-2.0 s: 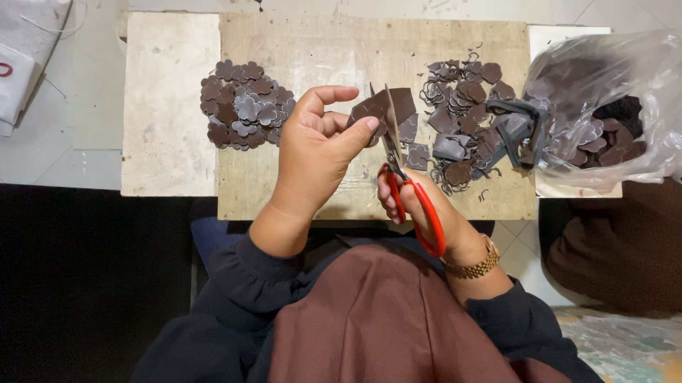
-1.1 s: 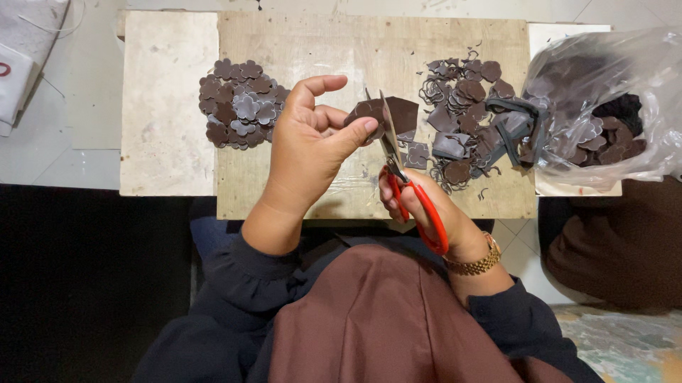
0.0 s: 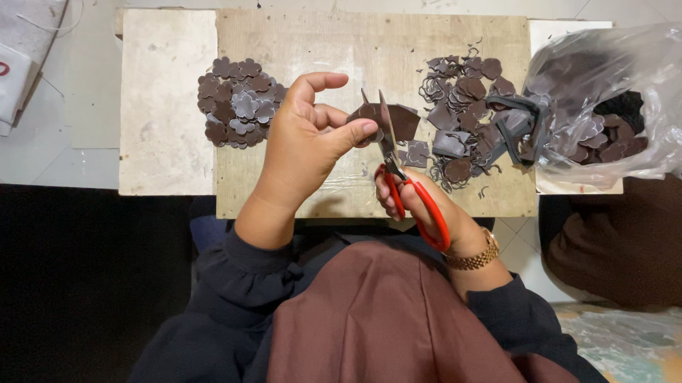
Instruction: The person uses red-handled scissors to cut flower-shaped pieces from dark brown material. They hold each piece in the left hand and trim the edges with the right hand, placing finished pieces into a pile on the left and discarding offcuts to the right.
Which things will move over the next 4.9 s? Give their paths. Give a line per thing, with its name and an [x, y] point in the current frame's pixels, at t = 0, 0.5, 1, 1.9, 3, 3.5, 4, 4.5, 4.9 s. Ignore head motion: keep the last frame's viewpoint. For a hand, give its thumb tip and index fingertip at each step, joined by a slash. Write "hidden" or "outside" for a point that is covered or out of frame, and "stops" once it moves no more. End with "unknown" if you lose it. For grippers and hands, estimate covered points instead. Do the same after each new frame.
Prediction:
dark brown leather piece: [379, 121] [379, 123] [381, 126] [390, 122] [396, 119] [399, 121] [394, 122] [387, 124] [379, 128]
left hand: [368, 124]/[345, 80] [365, 124]/[340, 85] [372, 129]/[349, 89] [373, 127]/[361, 117] [382, 128]/[373, 129] [385, 132]/[378, 133] [378, 130]/[370, 130] [374, 127]/[363, 129] [369, 128]/[359, 130]
right hand: [405, 184]/[383, 198] [404, 185]/[386, 198] [407, 188]/[376, 190] [418, 192]/[375, 192] [403, 179]/[382, 184] [409, 184]/[377, 180] [409, 183]/[381, 189] [406, 180]/[388, 194] [403, 185]/[388, 197]

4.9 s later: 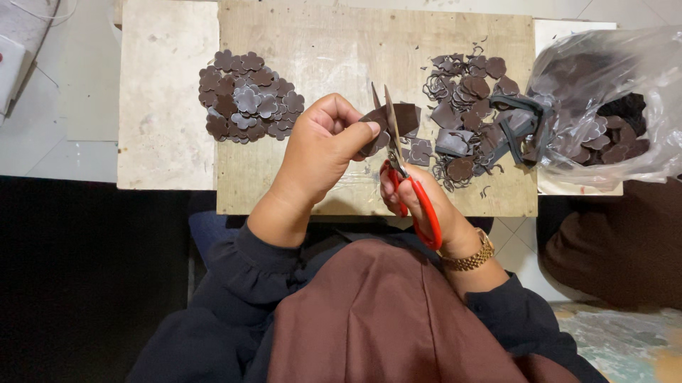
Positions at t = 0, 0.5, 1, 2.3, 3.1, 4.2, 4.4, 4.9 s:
dark brown leather piece: [382, 126] [372, 125] [371, 112] [371, 106] [368, 104] [373, 105] stops
left hand: [372, 125]/[361, 127] [366, 121]/[355, 121] [366, 115]/[363, 112] [370, 113]/[370, 99] [367, 110]/[358, 103] [367, 113]/[367, 126] [366, 109]/[366, 122] [371, 116]/[368, 118]
right hand: [405, 183]/[389, 195] [397, 182]/[391, 198] [398, 171]/[389, 196] [399, 172]/[385, 191] [399, 177]/[386, 193] stops

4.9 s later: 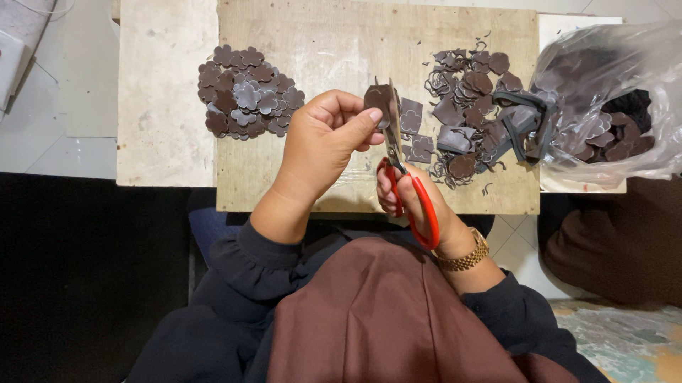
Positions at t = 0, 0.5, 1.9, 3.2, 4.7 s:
dark brown leather piece: [378, 103] [383, 115] [384, 123] [392, 125] [364, 107]
left hand: [373, 112]/[370, 114] [385, 126]/[382, 122] [383, 129]/[384, 130] [389, 124]/[385, 132] [363, 108]/[360, 111]
right hand: [404, 178]/[387, 191] [412, 186]/[378, 191] [417, 184]/[385, 192] [415, 176]/[388, 183] [396, 179]/[391, 195]

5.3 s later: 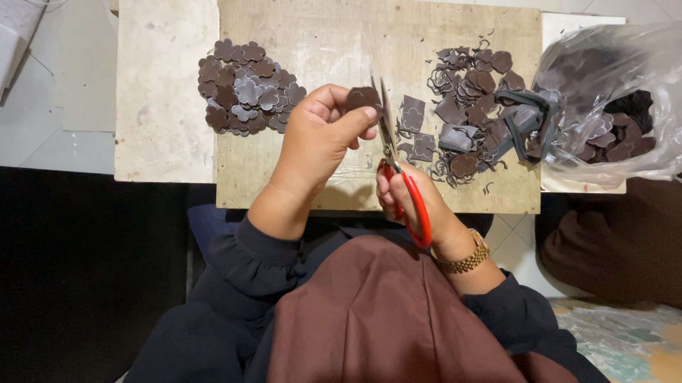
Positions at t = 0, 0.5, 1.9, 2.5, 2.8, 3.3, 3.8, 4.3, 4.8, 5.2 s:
dark brown leather piece: [364, 102] [367, 104] [378, 104] [377, 106] [376, 105] [377, 107] [381, 115] [381, 115] [381, 116] [388, 122]
left hand: [370, 109]/[366, 105] [374, 111]/[368, 108] [382, 115]/[372, 100] [376, 113]/[367, 96] [376, 113]/[363, 92] [380, 118]/[367, 94] [382, 123]/[376, 114] [381, 123]/[376, 118] [382, 121]/[379, 118] [387, 127]/[386, 127]
right hand: [395, 176]/[385, 192] [400, 173]/[388, 190] [402, 178]/[383, 186] [404, 179]/[387, 191] [402, 180]/[384, 191] [403, 181]/[383, 187] [410, 187]/[377, 190] [415, 190]/[382, 195] [409, 183]/[386, 191] [418, 190]/[379, 179]

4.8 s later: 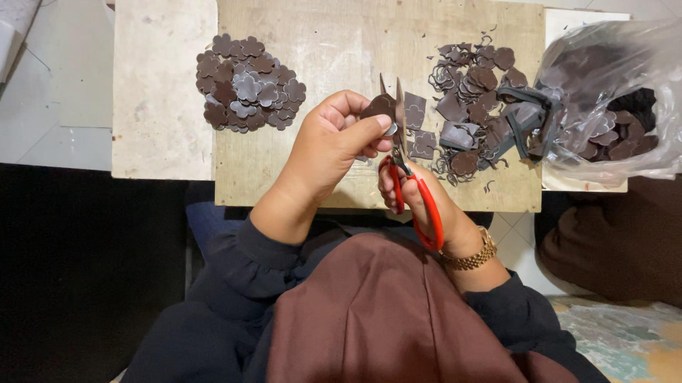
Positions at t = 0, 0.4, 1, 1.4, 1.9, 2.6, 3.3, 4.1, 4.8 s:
dark brown leather piece: [382, 113] [389, 120] [391, 125] [395, 124] [394, 121] [396, 121] [385, 118] [370, 114] [374, 112]
right hand: [410, 181]/[387, 189] [419, 188]/[380, 177] [431, 188]/[383, 197] [423, 176]/[384, 189] [405, 174]/[381, 172] [413, 180]/[386, 181] [407, 170]/[393, 189] [397, 180]/[374, 188] [396, 173]/[375, 184]

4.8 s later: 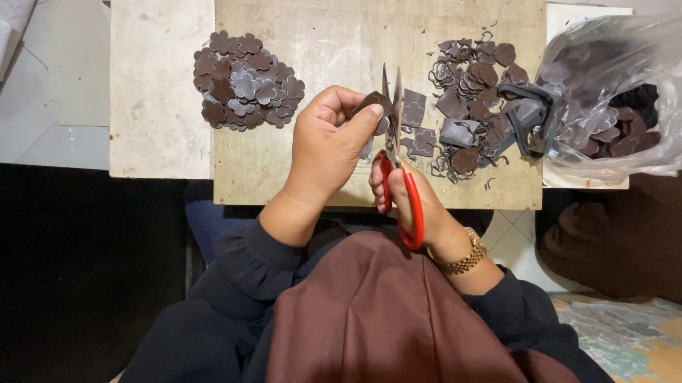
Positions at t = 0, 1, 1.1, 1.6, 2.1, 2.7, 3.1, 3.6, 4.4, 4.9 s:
dark brown leather piece: [373, 110] [362, 105] [360, 103] [367, 103] [370, 107] [370, 105] [367, 105] [373, 109] [379, 117] [377, 117]
left hand: [376, 108]/[373, 106] [367, 101]/[365, 91] [365, 101]/[361, 87] [372, 109]/[373, 115] [373, 112]/[376, 118] [372, 112]/[369, 124] [370, 109]/[372, 119] [374, 117]/[372, 129] [379, 120]/[378, 119] [377, 118]/[378, 119]
right hand: [396, 171]/[375, 182] [393, 173]/[385, 191] [392, 173]/[385, 192] [394, 171]/[380, 182] [403, 171]/[389, 187] [398, 178]/[378, 185] [400, 172]/[385, 188] [399, 180]/[377, 185] [407, 182]/[376, 190] [407, 179]/[382, 192]

